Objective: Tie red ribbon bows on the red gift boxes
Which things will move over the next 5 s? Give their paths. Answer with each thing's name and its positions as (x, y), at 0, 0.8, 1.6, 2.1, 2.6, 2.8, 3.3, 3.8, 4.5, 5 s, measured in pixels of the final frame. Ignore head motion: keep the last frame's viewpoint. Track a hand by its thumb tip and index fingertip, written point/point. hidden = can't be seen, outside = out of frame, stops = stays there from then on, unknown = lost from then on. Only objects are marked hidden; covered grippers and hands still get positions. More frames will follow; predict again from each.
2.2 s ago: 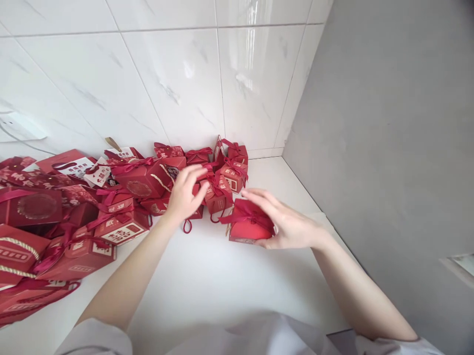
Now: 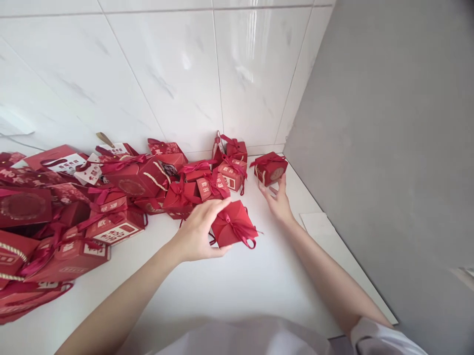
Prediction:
red gift box with petal-fold top and cord handles: (233, 225) (238, 238) (241, 240) (240, 238) (236, 236) (235, 237) (234, 238) (235, 238) (240, 243) (238, 251)
red satin ribbon: (232, 222) (237, 231) (252, 227) (249, 225) (235, 227) (235, 229) (238, 232) (237, 231) (242, 234) (238, 211)
left hand: (227, 243)/(228, 199) (216, 227)/(221, 217) (237, 236)/(237, 236) (227, 235)/(224, 238) (161, 216)/(160, 218) (182, 214)/(181, 208) (229, 223)/(215, 234) (226, 194)/(228, 202) (216, 183)/(206, 170) (234, 181)/(229, 180)

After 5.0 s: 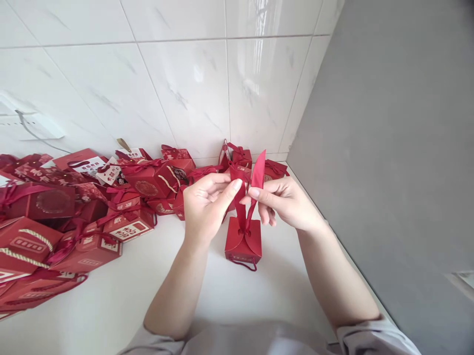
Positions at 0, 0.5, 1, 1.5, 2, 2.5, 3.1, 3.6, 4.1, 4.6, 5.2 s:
red gift box with petal-fold top and cord handles: (244, 242) (244, 239) (246, 239) (245, 239) (243, 239) (244, 236) (248, 226) (251, 233) (251, 239) (249, 238) (246, 241)
red satin ribbon: (245, 205) (245, 229) (245, 231) (245, 232) (244, 230) (244, 229) (246, 222) (248, 225) (249, 233) (248, 232) (246, 234)
left hand: (242, 181)/(237, 181) (214, 178)/(212, 184) (234, 233)/(234, 220) (228, 228)/(239, 220) (234, 224)/(240, 219) (235, 221)/(238, 220) (233, 225)/(230, 230) (237, 230)/(234, 233) (233, 232)/(233, 235) (235, 228)/(223, 237) (226, 226)/(218, 240)
right hand: (250, 190)/(243, 206) (290, 205)/(288, 226) (264, 230)/(273, 243) (258, 240)/(269, 250) (252, 249)/(260, 251) (255, 248)/(259, 245) (262, 235)/(268, 240) (256, 226)/(257, 224) (260, 232)/(260, 233) (271, 227)/(282, 236) (271, 227)/(278, 237)

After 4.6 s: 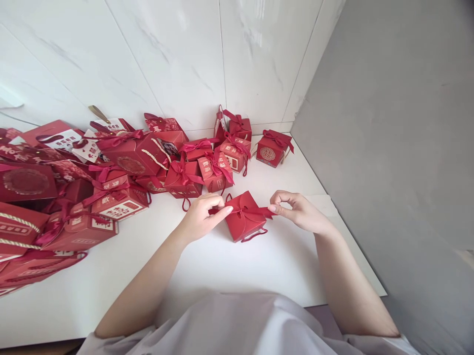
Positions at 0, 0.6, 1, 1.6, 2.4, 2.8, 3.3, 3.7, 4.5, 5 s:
red gift box with petal-fold top and cord handles: (244, 217) (241, 219) (241, 220) (241, 220) (240, 230) (247, 234) (244, 228) stops
red satin ribbon: (244, 210) (241, 212) (240, 214) (240, 214) (238, 225) (245, 225) (244, 218) stops
left hand: (230, 207)/(217, 217) (220, 205)/(213, 219) (222, 222)/(219, 219) (227, 216)/(219, 230) (220, 235)/(216, 242) (229, 221)/(234, 230) (238, 209)/(238, 217) (240, 218)/(236, 224) (239, 214)/(242, 214) (240, 216)/(239, 213)
right hand: (269, 205)/(280, 214) (268, 204)/(275, 214) (259, 213)/(265, 220) (249, 215)/(254, 224) (257, 218)/(260, 228) (265, 219)/(262, 225) (264, 210)/(255, 218) (254, 210)/(250, 222) (250, 216)/(237, 214) (246, 218)/(242, 218)

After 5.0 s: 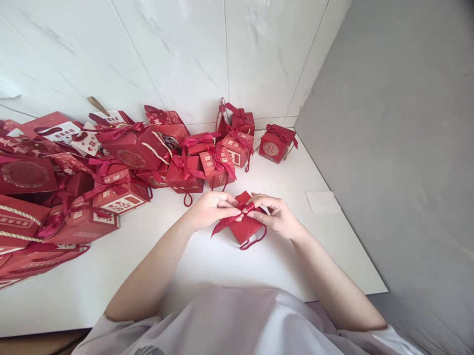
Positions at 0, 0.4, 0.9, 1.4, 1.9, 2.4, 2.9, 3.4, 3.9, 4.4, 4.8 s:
left hand: (242, 212)/(241, 209) (243, 212)/(239, 210) (242, 211)/(241, 209) (244, 212)/(244, 210) (245, 214)/(246, 210) (245, 222)/(247, 215) (242, 206)/(241, 221) (244, 220)/(247, 212) (243, 223)/(245, 210) (235, 201)/(233, 199) (234, 210)/(216, 225)
right hand: (249, 214)/(245, 214) (248, 216)/(259, 208) (251, 214)/(245, 217) (246, 217)/(250, 215) (246, 213)/(251, 209) (245, 214)/(248, 209) (247, 216)/(250, 216) (247, 215)/(248, 213) (249, 220)/(250, 221) (268, 198)/(263, 209) (257, 227)/(260, 230)

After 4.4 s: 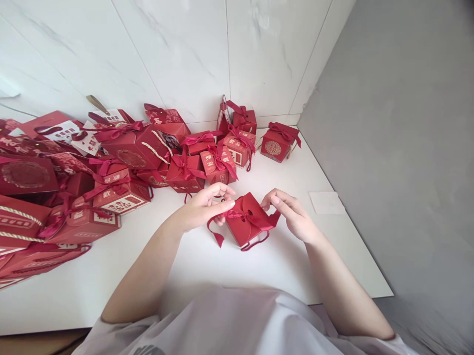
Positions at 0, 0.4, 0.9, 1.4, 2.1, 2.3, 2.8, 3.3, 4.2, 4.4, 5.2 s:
red satin ribbon: (244, 215) (242, 218) (244, 216) (246, 223) (250, 211) (252, 210) (252, 209) (252, 209) (250, 213) stops
left hand: (236, 202)/(234, 199) (235, 211)/(217, 226) (230, 211)/(218, 222) (233, 237)/(234, 241) (243, 213)/(243, 218) (245, 214)/(245, 217) (246, 210)/(247, 214) (245, 212)/(247, 214) (243, 207)/(246, 214) (246, 214)/(244, 213) (250, 221)/(245, 212)
right hand: (271, 199)/(265, 211) (259, 229)/(262, 232) (264, 214)/(266, 226) (268, 214)/(266, 226) (272, 207)/(266, 217) (274, 211)/(267, 218) (265, 206)/(256, 213) (255, 212)/(255, 212) (257, 215)/(258, 214) (255, 214)/(256, 213) (253, 214)/(254, 217)

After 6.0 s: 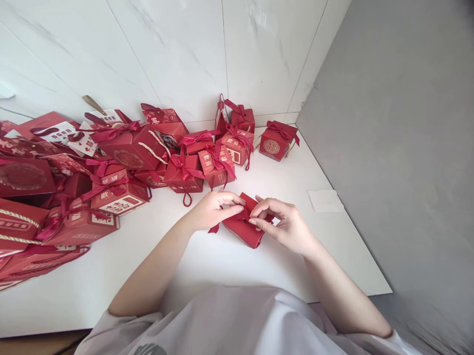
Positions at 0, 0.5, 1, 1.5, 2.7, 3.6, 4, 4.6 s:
left hand: (244, 208)/(246, 209) (244, 212)/(245, 210) (244, 210)/(245, 209) (245, 212)/(247, 211) (241, 208)/(250, 207) (241, 206)/(246, 211) (236, 220)/(248, 211) (238, 209)/(245, 208)

